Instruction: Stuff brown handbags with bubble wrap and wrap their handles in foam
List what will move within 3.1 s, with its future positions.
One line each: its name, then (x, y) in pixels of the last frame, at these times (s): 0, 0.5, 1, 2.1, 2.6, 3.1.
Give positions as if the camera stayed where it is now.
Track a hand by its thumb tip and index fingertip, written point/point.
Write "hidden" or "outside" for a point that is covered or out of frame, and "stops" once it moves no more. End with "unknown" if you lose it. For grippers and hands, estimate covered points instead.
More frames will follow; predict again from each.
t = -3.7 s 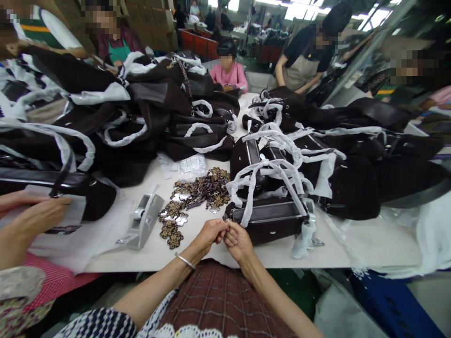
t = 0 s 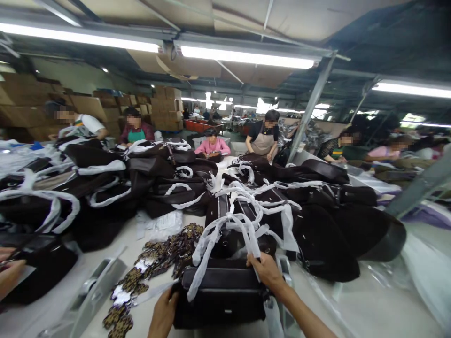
dark brown handbag with foam-wrapped handles: (221, 294) (195, 230) (204, 228) (204, 221) (210, 219) (215, 211)
bunch of dark brown handbags with foam-wrapped handles: (241, 223) (241, 223) (241, 223) (241, 223) (241, 221) (248, 217)
left hand: (176, 290)/(179, 286) (164, 205)/(156, 203) (198, 212)/(197, 210) (201, 204)/(202, 202) (246, 206)/(244, 204) (248, 198)/(247, 195)
right hand: (248, 253)/(247, 264) (223, 200)/(217, 203) (216, 210)/(210, 218) (211, 213)/(209, 215) unknown

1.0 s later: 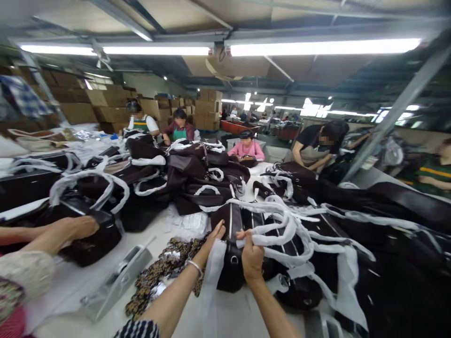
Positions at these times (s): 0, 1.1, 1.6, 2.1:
dark brown handbag with foam-wrapped handles: (230, 247) (231, 238) (238, 238) (244, 230)
bunch of dark brown handbags with foam-wrapped handles: (285, 252) (285, 252) (275, 244) (286, 243)
left hand: (225, 226)/(224, 220) (230, 217)/(231, 214) (285, 233)/(282, 229) (289, 223)/(287, 219)

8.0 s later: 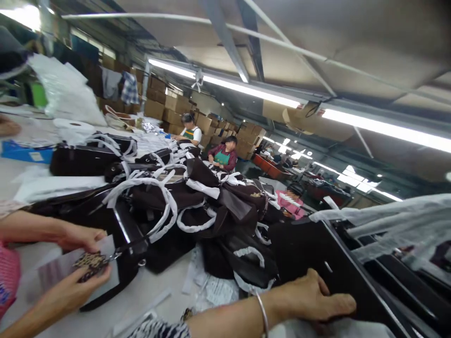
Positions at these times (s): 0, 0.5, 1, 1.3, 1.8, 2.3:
bunch of dark brown handbags with foam-wrapped handles: (407, 282) (268, 184) (228, 156) (224, 163) (224, 163) (222, 166)

